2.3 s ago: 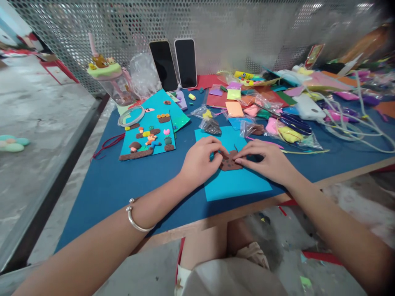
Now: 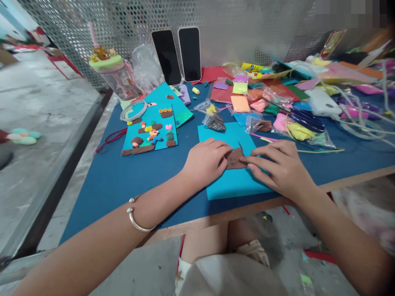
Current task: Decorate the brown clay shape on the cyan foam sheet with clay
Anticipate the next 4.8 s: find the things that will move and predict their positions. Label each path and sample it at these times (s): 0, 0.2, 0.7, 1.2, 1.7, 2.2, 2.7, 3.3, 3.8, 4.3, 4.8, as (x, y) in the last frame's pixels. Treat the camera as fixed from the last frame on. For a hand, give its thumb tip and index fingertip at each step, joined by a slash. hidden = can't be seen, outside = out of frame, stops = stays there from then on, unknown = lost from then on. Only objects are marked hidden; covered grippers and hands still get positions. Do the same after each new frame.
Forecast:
small clear bag of dark clay: (214, 123) (214, 123) (214, 123) (214, 123) (214, 123) (214, 123) (214, 123) (218, 118) (221, 113) (225, 112) (228, 110)
left hand: (223, 157)/(233, 151) (224, 157)/(232, 151) (223, 157)/(231, 151) (223, 157)/(231, 151) (224, 157)/(230, 151) (223, 156)/(230, 151) (223, 156)/(231, 153) (205, 114)/(211, 113) (212, 112)/(216, 109) (217, 116)/(216, 116) (210, 100)/(211, 109)
right hand: (248, 166)/(243, 163) (247, 168)/(242, 165) (248, 167)/(243, 164) (249, 166)/(242, 159) (249, 167)/(242, 160) (250, 168)/(244, 165) (248, 168)/(240, 163) (217, 126)/(215, 106) (220, 121)/(214, 101) (223, 120)/(218, 107) (227, 117)/(223, 103)

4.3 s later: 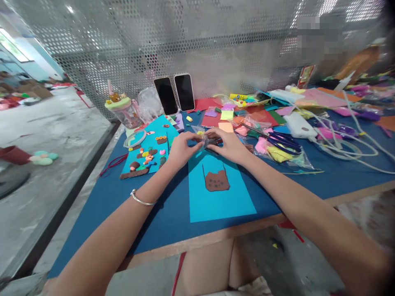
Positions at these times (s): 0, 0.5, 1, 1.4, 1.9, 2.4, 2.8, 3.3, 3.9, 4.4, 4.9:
left hand: (203, 144)/(203, 143) (195, 133)/(196, 139) (213, 145)/(210, 147) (218, 150)/(216, 154) (226, 171)/(219, 176) (225, 176)/(224, 176) (225, 180)/(225, 178) (216, 181)/(224, 179) (216, 182)/(223, 180) (217, 182)/(224, 179) (214, 179)/(224, 179)

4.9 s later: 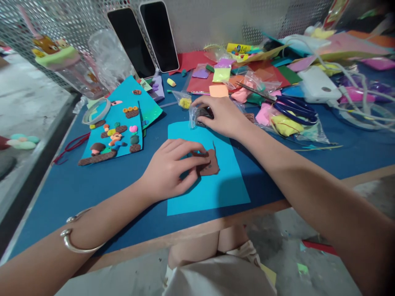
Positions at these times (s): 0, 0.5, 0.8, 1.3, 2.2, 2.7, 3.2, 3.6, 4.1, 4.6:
small clear bag of dark clay: (199, 114) (199, 114) (200, 115) (187, 121) (185, 127) (185, 126) (190, 116) (189, 116) (189, 119) (188, 122)
left hand: (197, 164)/(210, 162) (198, 165)/(209, 161) (193, 152)/(204, 147) (178, 129)/(179, 128) (181, 132)/(179, 131) (181, 133)/(178, 134) (166, 123)/(167, 133) (187, 138)/(189, 138) (202, 154)/(200, 158) (218, 168)/(220, 165)
right hand: (200, 119)/(191, 108) (200, 119)/(190, 109) (199, 121)/(188, 109) (190, 126)/(174, 116) (187, 131)/(171, 123) (185, 133)/(173, 124) (191, 121)/(182, 110) (193, 123)/(181, 113) (192, 124)/(180, 116) (192, 125)/(179, 119)

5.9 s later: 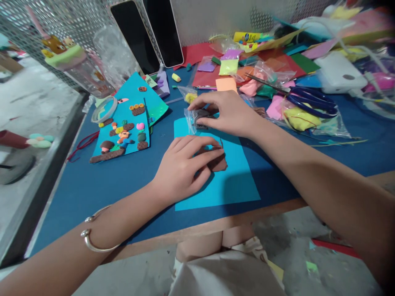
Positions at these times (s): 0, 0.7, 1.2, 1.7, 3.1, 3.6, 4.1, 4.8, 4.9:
small clear bag of dark clay: (197, 118) (198, 119) (199, 120) (194, 118) (198, 110) (197, 113) (197, 115) stops
left hand: (208, 161)/(225, 155) (208, 160)/(222, 160) (212, 163)/(223, 158) (185, 132)/(193, 131) (175, 121)/(175, 126) (206, 145)/(205, 147) (221, 167)/(222, 166) (224, 175)/(222, 173) (223, 172)/(223, 169)
right hand: (199, 122)/(186, 114) (201, 123)/(189, 116) (201, 123)/(190, 116) (196, 124)/(187, 115) (196, 116)/(190, 103) (196, 118)/(190, 107) (197, 120)/(189, 109) stops

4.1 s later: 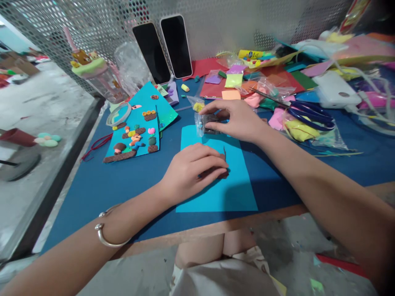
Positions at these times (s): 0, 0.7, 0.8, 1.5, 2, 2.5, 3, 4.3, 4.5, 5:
left hand: (227, 170)/(228, 170) (230, 178)/(228, 177) (229, 175)/(228, 173) (218, 179)/(227, 170) (216, 180)/(228, 174) (218, 179)/(224, 175) (216, 179)/(228, 172) (210, 172)/(223, 174) (207, 168)/(221, 169) (213, 174)/(221, 172)

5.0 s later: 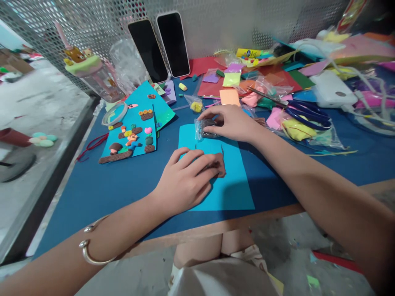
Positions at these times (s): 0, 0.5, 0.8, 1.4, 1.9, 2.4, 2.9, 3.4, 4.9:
small clear bag of dark clay: (205, 128) (205, 127) (203, 124) (204, 128) (204, 129) (204, 129) (195, 133) (195, 137) (199, 128)
left hand: (210, 174)/(219, 172) (209, 173)/(221, 172) (193, 154)/(208, 151) (214, 174)/(220, 172) (209, 173)/(222, 171) (207, 170)/(222, 167) (186, 138)/(185, 134) (188, 140)/(188, 141) (194, 142)/(195, 141)
right hand: (206, 130)/(197, 123) (206, 130)/(198, 122) (203, 130)/(195, 121) (205, 131)/(196, 123) (205, 131)/(197, 123) (204, 131)/(196, 123) (197, 138)/(188, 129) (195, 141)/(185, 133) (201, 132)/(192, 123)

